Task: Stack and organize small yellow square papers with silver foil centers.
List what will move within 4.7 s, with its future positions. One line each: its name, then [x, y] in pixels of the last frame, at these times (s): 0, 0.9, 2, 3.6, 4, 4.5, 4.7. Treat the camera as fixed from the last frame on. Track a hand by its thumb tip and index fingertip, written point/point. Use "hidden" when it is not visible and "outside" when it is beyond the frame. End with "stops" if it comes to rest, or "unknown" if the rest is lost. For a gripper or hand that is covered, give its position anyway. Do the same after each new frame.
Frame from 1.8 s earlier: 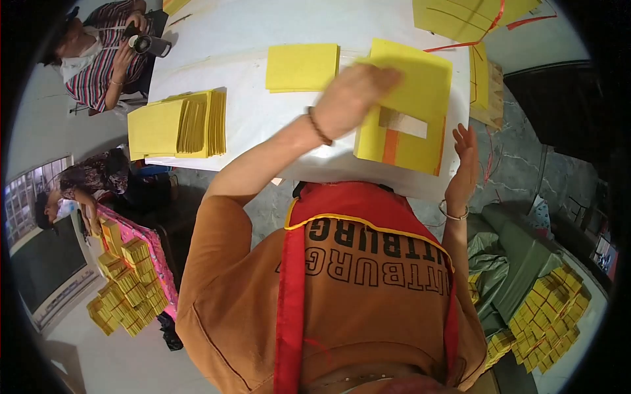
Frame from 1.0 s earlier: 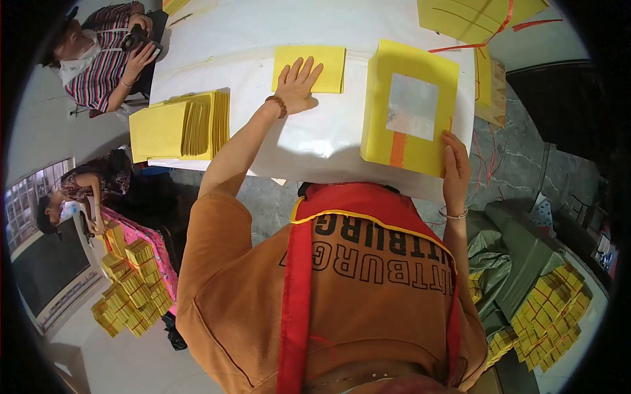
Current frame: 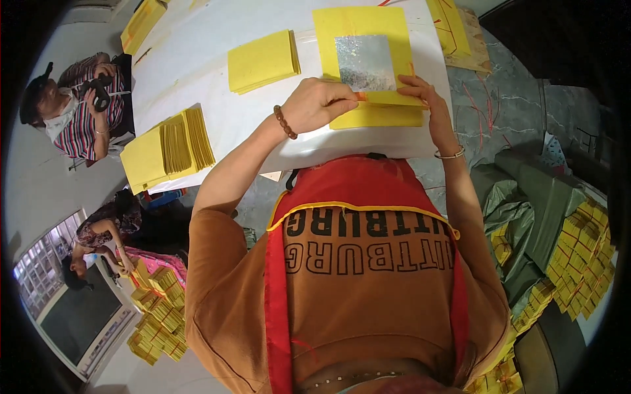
yellow foil-centered paper sheets: [364, 65] [366, 61] [370, 75] [375, 66] [262, 56] [268, 62] [263, 59]
left hand: [354, 105]/[352, 102] [349, 110]/[355, 91] [342, 79]/[339, 76] [362, 99]/[376, 67] [263, 74]/[270, 49] [270, 86]/[279, 58] [267, 78]/[275, 51]
right hand: [426, 89]/[402, 90] [405, 98]/[403, 84] [403, 91]/[406, 71] [450, 93]/[449, 66] [422, 97]/[413, 83] [416, 99]/[411, 86] [405, 105]/[402, 91]

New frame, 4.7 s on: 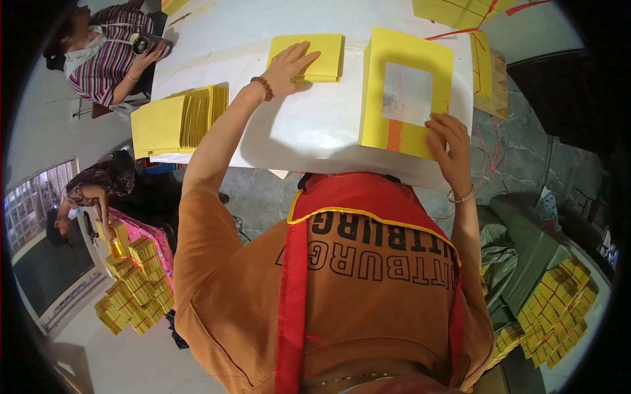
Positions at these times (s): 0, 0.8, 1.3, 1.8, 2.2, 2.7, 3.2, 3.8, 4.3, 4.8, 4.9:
left hand: [304, 76]/[320, 52] [388, 124]/[387, 124] [385, 117]/[385, 119] [387, 125]/[388, 121] [366, 114]/[389, 114] [382, 95]/[382, 92] [380, 87]/[372, 93] [381, 85]/[367, 74] [400, 149]/[414, 113] [399, 126]/[414, 102] [403, 119]/[416, 100]
right hand: [431, 138]/[431, 125] [454, 130]/[435, 123] [458, 128]/[437, 118] [438, 132]/[437, 119] [436, 134]/[435, 123] [431, 121]/[434, 107] [432, 112]/[442, 94] [433, 108]/[443, 92] [429, 115]/[442, 97] [429, 143]/[436, 114] [441, 139]/[456, 109]

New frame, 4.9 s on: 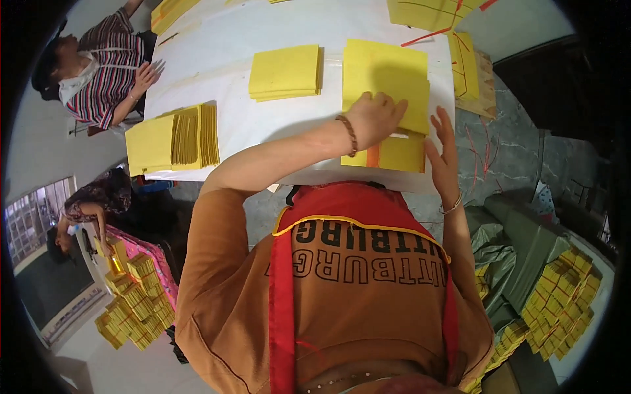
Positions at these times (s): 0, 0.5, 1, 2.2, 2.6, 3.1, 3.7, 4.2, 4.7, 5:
yellow foil-centered paper sheets: [388, 102] [284, 61] [289, 72] [283, 68] stops
left hand: [383, 126]/[396, 107] [281, 72]/[293, 55] [289, 95]/[298, 73] [371, 161]/[386, 123] [365, 117]/[362, 82] [353, 88]/[341, 62] [363, 159]/[374, 135] [362, 130]/[362, 129] stops
right hand: [421, 142]/[436, 111] [403, 158]/[429, 114] [397, 172]/[406, 130] [395, 168]/[407, 124] [410, 153]/[425, 114] unknown

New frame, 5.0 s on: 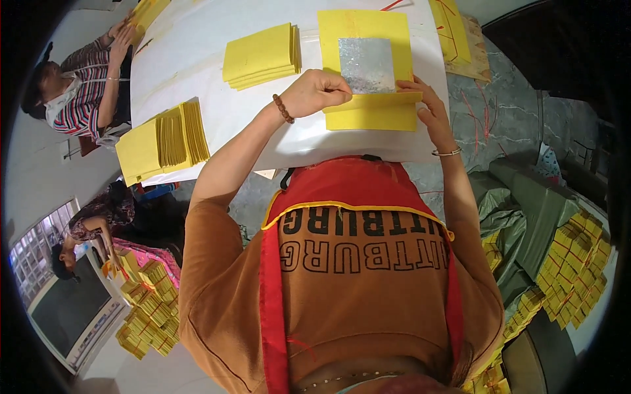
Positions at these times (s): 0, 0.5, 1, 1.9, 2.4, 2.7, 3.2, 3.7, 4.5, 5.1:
yellow foil-centered paper sheets: [367, 66] [366, 65] [370, 67] [368, 70] [368, 69] [366, 70] [368, 71] [374, 61] [267, 55] [256, 49]
left hand: [346, 98]/[347, 101] [348, 98]/[350, 101] [329, 90]/[348, 79] [339, 76]/[332, 65] [334, 68]/[316, 44] [370, 127]/[379, 86] [370, 123]/[375, 88] [358, 80]/[373, 59] [267, 80]/[273, 53] [346, 119]/[357, 92]
right hand: [413, 109]/[401, 91] [405, 109]/[400, 92] [406, 95]/[402, 82] [401, 84]/[407, 67] [401, 82]/[406, 67] [400, 81]/[404, 67] [378, 127]/[384, 98] [446, 85]/[435, 71] [418, 96]/[415, 87] [401, 101]/[399, 94]

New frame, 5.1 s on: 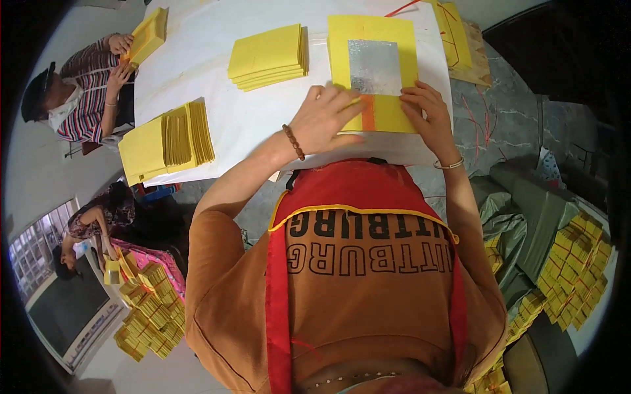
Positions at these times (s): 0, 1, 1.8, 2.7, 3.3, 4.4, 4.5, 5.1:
yellow foil-centered paper sheets: [375, 69] [374, 68] [376, 72] [374, 74] [373, 74] [273, 36] [263, 48] [269, 55]
left hand: [353, 122]/[364, 96] [350, 110]/[352, 111] [327, 98]/[355, 87] [342, 76]/[336, 87] [374, 130]/[382, 90] [269, 55]/[279, 35] [260, 64]/[270, 45] [267, 84]/[276, 56]
right hand: [406, 106]/[405, 98] [424, 94]/[407, 96] [413, 101]/[411, 88] [405, 82]/[411, 67] [403, 85]/[409, 71] [454, 97]/[439, 84] [449, 96]/[433, 85] [414, 105]/[409, 96]

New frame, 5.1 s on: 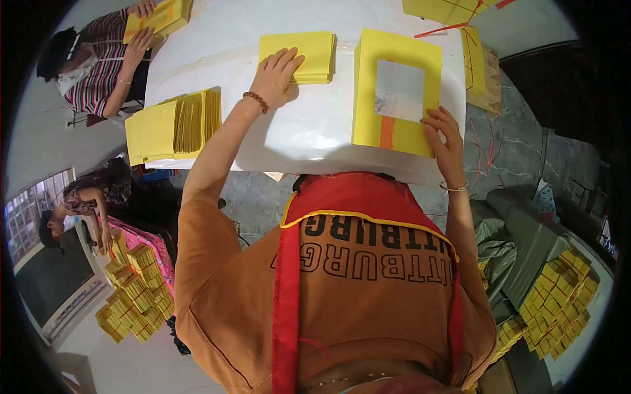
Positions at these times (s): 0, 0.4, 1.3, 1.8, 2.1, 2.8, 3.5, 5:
yellow foil-centered paper sheets: [399, 92] [399, 92] [399, 91] [399, 89] [399, 89] [401, 87] [398, 87] [382, 59]
left hand: [287, 83]/[301, 57] [348, 117]/[364, 88] [370, 126]/[370, 125] [370, 121]/[370, 122] [366, 126]/[380, 107] [365, 89]/[360, 86] [364, 86]/[369, 68] [357, 73]/[377, 51]
right hand: [430, 129]/[427, 119] [430, 125]/[426, 118] [443, 119]/[427, 119] [427, 136]/[425, 122] [426, 127]/[425, 115] [427, 107]/[429, 93] [426, 106]/[431, 90] [472, 123]/[462, 106]

